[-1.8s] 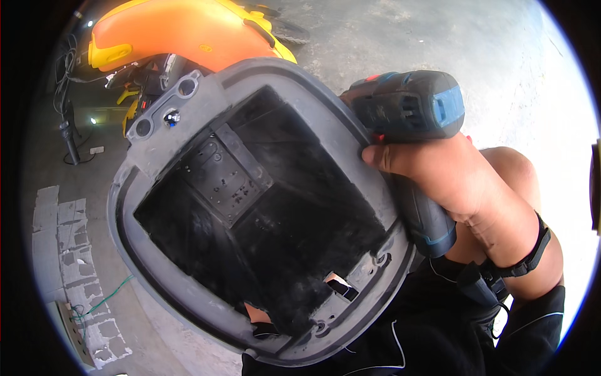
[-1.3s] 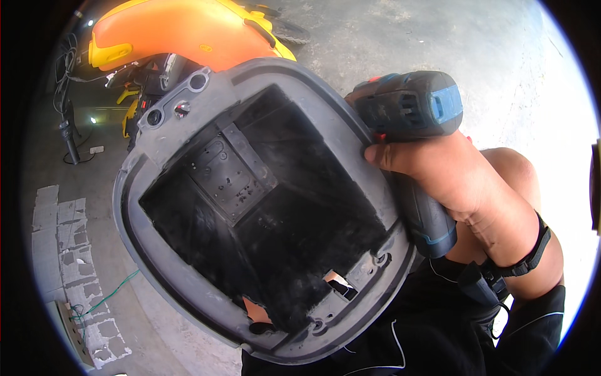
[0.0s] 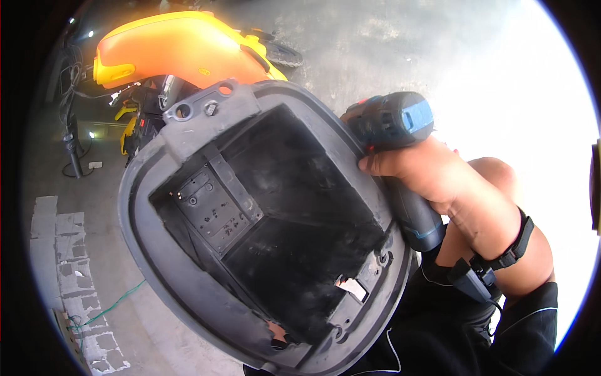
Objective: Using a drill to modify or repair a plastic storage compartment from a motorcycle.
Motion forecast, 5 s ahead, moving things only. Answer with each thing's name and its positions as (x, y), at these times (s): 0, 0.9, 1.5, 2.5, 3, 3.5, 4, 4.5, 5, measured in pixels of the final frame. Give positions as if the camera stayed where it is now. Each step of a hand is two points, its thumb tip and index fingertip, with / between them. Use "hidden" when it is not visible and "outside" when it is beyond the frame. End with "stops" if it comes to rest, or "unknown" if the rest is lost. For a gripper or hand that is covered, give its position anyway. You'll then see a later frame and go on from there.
dark gray plastic storage compartment: (265, 230) (310, 196) (356, 208) (351, 207) stops
blue and black cordless drill: (394, 136) (437, 109) (382, 138) (386, 240) (382, 244) (372, 233) stops
right hand: (362, 166)/(356, 150) (411, 123)/(412, 104) (362, 164)/(366, 147) (391, 270)/(376, 246) (387, 272)/(374, 246) (375, 259)/(371, 242) (376, 259)/(377, 242) (371, 257)/(371, 236) (373, 257)/(372, 235)

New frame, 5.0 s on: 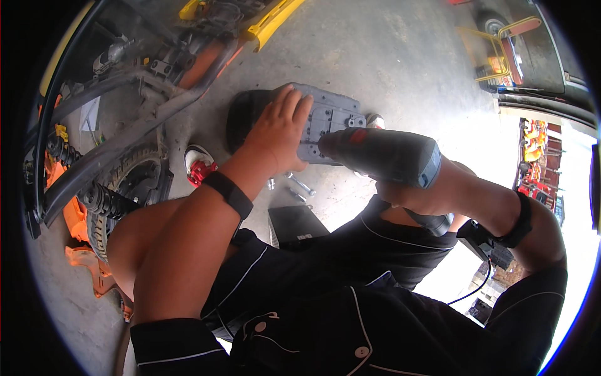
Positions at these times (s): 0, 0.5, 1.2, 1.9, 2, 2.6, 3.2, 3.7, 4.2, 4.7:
blue and black cordless drill: (387, 160) (371, 162) (388, 155) (383, 153) (393, 156) (381, 152) (385, 154) (382, 154) (453, 138) (460, 106)
right hand: (379, 192)/(373, 167) (366, 192)/(362, 174) (378, 190)/(370, 170) (375, 186)/(360, 158) (378, 180)/(365, 153) (371, 183)/(357, 156) (373, 187)/(364, 166) (370, 185)/(363, 164) (435, 161)/(424, 141) (453, 108)/(438, 102)

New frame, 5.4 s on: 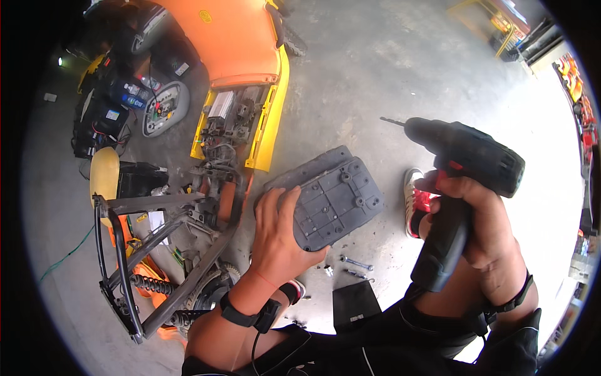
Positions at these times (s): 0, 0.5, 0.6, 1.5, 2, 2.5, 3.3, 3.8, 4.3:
dark gray plastic storage compartment: (321, 199) (325, 226) (324, 228) (314, 238) stops
blue and black cordless drill: (460, 169) (416, 178) (414, 177) (407, 173) (407, 175) (398, 182) (394, 187) stops
left hand: (318, 245)/(296, 186) (325, 251)/(311, 205) (323, 250)/(307, 204) (142, 320)/(139, 325) outside unknown
right hand: (447, 183)/(437, 171) (393, 197)/(397, 174) (388, 199)/(392, 175) (379, 195)/(383, 173) (382, 199)/(385, 178) (371, 206)/(371, 184) (371, 212)/(371, 192) stops

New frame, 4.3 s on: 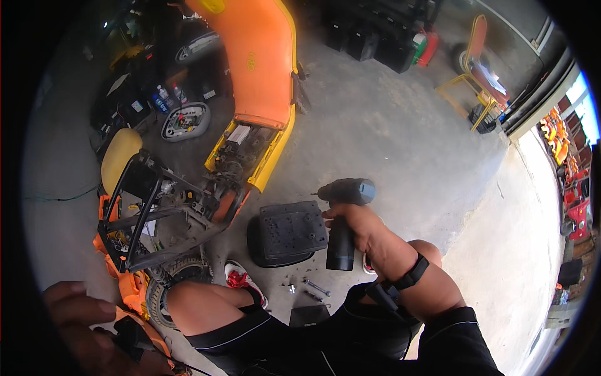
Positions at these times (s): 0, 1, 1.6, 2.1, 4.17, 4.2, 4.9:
blue and black cordless drill: (346, 201) (344, 206) (335, 209) (330, 208) (350, 207) (347, 207) (345, 214)
left hand: (99, 326)/(85, 319) (223, 213)/(216, 208) (269, 274)/(257, 266) (256, 272)/(240, 261) (251, 213)/(248, 192) (250, 216)/(245, 194) (273, 260)/(271, 212)
right hand: (327, 213)/(330, 205) (328, 218)/(329, 209) (316, 225)/(315, 220) (315, 224)/(315, 222) (328, 221)/(328, 217) (328, 222)/(327, 219) (327, 229)/(327, 225)

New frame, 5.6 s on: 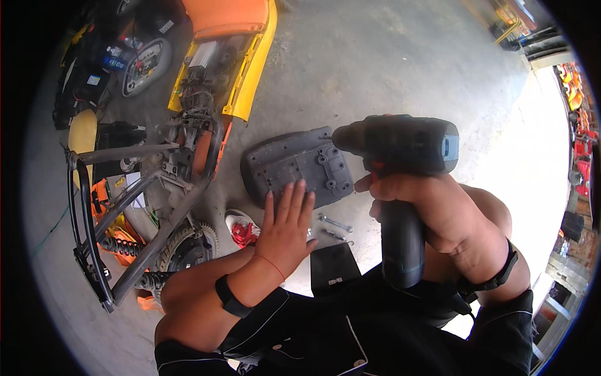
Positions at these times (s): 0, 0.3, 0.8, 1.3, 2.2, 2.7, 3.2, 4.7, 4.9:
dark gray plastic storage compartment: (297, 167) (297, 167) (297, 170) (289, 171) (287, 171) (301, 172) (291, 170) (169, 3) (278, 10)
blue and black cordless drill: (400, 158) (403, 158) (385, 171) (362, 182) (368, 184) (393, 164) (391, 150) (338, 215) (338, 215)
left hand: (313, 240)/(311, 195) (310, 237)/(330, 207) (283, 213)/(268, 155) (277, 210)/(251, 154) (271, 215)/(248, 154) (294, 215)/(280, 152) (299, 192)/(299, 134) (82, 177)/(104, 118) (123, 121)/(149, 94)
right hand: (374, 187)/(366, 178) (374, 192)/(364, 182) (367, 201)/(358, 189) (348, 212)/(347, 188) (346, 208)/(340, 198) (377, 174)/(366, 158) (373, 138)/(375, 136) (463, 79)/(419, 67) (515, 68)/(492, 36)

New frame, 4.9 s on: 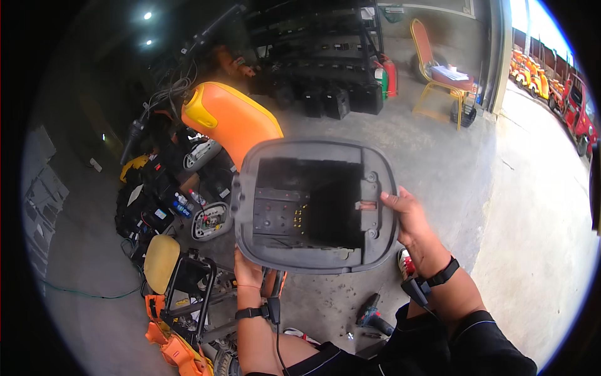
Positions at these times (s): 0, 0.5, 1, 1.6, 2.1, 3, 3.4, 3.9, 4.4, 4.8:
dark gray plastic storage compartment: (315, 207) (330, 209) (313, 220) (243, 196) (159, 221) (123, 284) (136, 265) (172, 233) (274, 206) (312, 225)
left hand: (235, 245)/(247, 236) (291, 249)/(283, 234) (281, 259)/(280, 248) (237, 256)/(233, 248) (196, 267)/(194, 248) (182, 291)/(175, 265) (195, 284)/(190, 259) (215, 267)/(218, 251) (259, 267)/(242, 248) (277, 291)/(274, 260)
right hand: (383, 193)/(376, 187) (380, 195)/(376, 184) (371, 207)/(365, 195) (354, 211)/(349, 195) (345, 238)/(340, 230) (328, 265)/(320, 258) (325, 264)/(318, 258) (333, 232)/(329, 233) (370, 185)/(350, 187) (367, 190)/(342, 200)

